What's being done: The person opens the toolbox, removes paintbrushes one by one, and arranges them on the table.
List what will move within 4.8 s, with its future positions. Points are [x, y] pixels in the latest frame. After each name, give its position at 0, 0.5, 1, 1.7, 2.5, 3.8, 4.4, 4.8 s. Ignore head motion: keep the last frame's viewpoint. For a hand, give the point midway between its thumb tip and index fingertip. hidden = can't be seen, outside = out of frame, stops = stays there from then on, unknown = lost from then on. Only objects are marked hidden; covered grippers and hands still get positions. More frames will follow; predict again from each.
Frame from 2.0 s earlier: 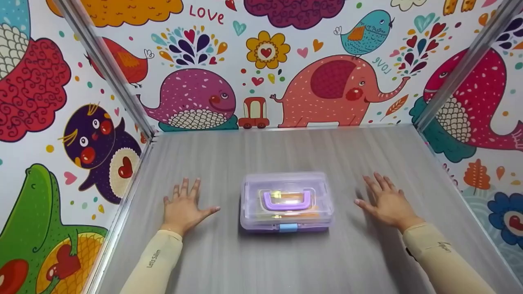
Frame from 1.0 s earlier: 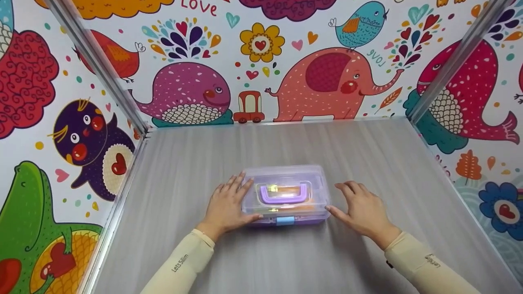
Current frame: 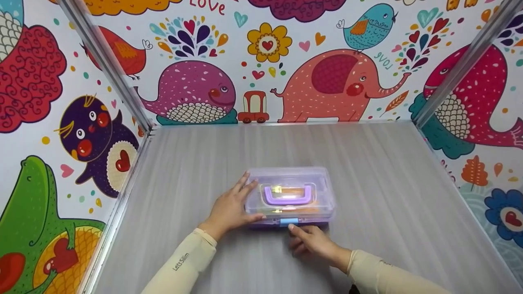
right hand: [289, 235] [290, 229] [290, 229] [289, 230] [292, 229] [290, 236] [303, 243] [339, 229]

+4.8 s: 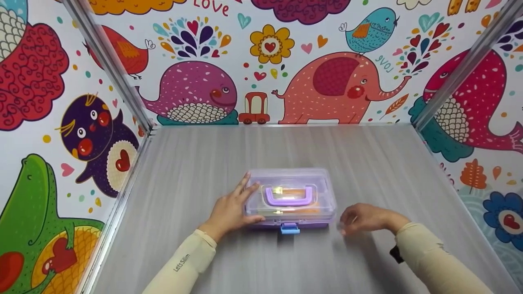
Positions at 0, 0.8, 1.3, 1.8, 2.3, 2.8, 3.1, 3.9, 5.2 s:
left hand: [261, 204] [261, 204] [261, 202] [260, 194] [260, 188] [257, 189] [243, 202] [249, 212] [247, 211]
right hand: [340, 231] [320, 206] [319, 205] [320, 198] [322, 200] [323, 202] [323, 201] [326, 191] [326, 160]

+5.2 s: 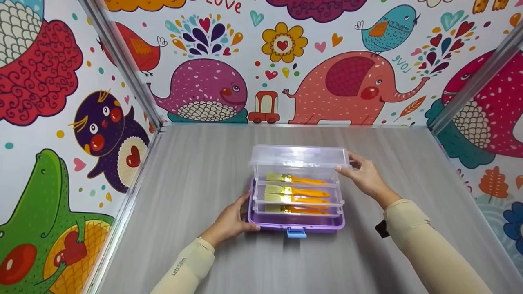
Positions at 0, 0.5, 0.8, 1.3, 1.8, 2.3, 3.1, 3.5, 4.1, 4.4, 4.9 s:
right hand: [337, 164] [339, 156] [340, 153] [343, 149] [343, 147] [339, 150] [335, 154] [332, 162] [330, 166] stops

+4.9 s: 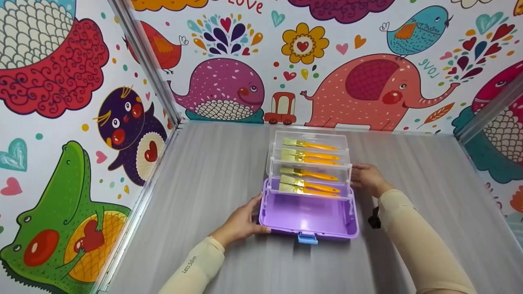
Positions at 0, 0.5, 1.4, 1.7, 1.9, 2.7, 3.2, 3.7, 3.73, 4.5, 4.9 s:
orange-handled paintbrush: [310, 185] [310, 185] [310, 185] [310, 185] [310, 185] [310, 191] [312, 190] [313, 191] [313, 191] [331, 169] [373, 162]
right hand: [347, 172] [346, 172] [358, 159] [350, 158] [336, 169] [317, 189] [314, 189] [312, 189] [312, 189] [329, 169] [364, 165]

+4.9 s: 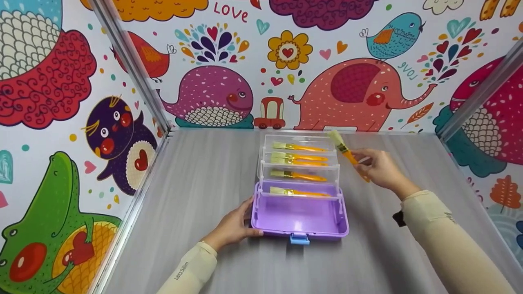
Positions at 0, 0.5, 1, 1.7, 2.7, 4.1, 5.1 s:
orange-handled paintbrush: [350, 156] [363, 180] [354, 190] stops
right hand: [351, 165] [364, 189] [356, 198] [354, 198] [356, 198] [338, 174] [303, 190]

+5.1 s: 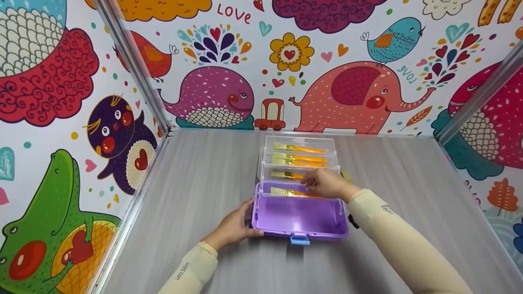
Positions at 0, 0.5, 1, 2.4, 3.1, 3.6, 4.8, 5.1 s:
orange-handled paintbrush: [301, 194] [301, 193] [301, 193] [301, 185] [325, 167] [362, 168] [368, 193] [367, 193]
right hand: [303, 190] [304, 192] [305, 194] [305, 189] [330, 173] [363, 175] [370, 199] [369, 199]

